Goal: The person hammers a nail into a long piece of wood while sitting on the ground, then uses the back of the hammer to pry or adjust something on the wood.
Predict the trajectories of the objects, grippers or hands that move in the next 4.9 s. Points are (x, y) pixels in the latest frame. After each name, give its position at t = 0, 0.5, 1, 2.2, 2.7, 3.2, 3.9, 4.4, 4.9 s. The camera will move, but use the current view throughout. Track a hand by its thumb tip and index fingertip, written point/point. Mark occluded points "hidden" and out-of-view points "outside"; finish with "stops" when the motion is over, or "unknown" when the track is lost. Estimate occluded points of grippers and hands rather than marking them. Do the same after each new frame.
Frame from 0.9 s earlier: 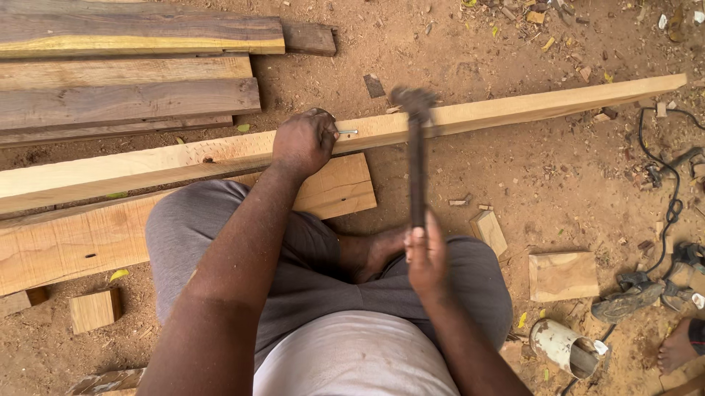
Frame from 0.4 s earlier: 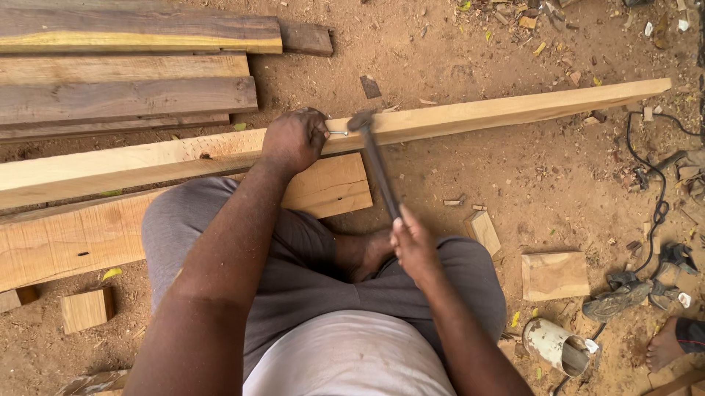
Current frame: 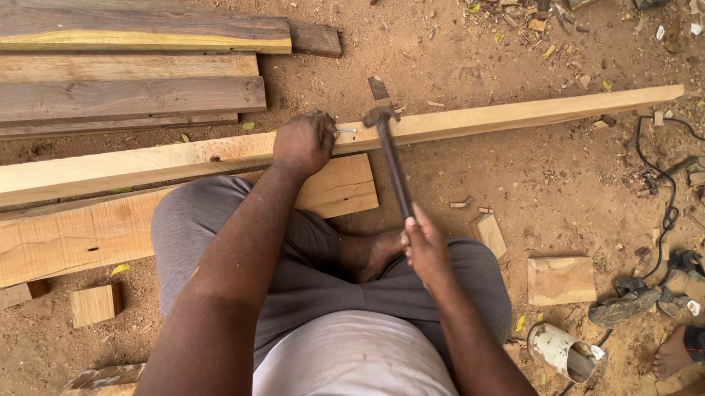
claw hammer: (394, 165) (409, 149) (409, 170) (382, 161) (394, 147) (409, 154) (391, 149) (385, 146) (373, 157)
silver nail: (346, 131) (342, 125) (346, 133) (339, 119) (334, 118) (336, 128) (327, 126) (325, 121) (323, 122)
left hand: (331, 130)/(329, 134) (329, 126)/(327, 129) (332, 132)/(327, 136) (326, 123)/(321, 127) (320, 120)/(318, 123) (322, 127)/(318, 132) (315, 123)/(312, 126) stops
right hand: (410, 220)/(416, 200) (415, 218)/(417, 193) (415, 225)/(417, 199) (406, 209)/(410, 189) (408, 207)/(413, 186) (414, 217)/(415, 191) (401, 215)/(404, 190) (400, 204)/(403, 177) (397, 207)/(402, 183)

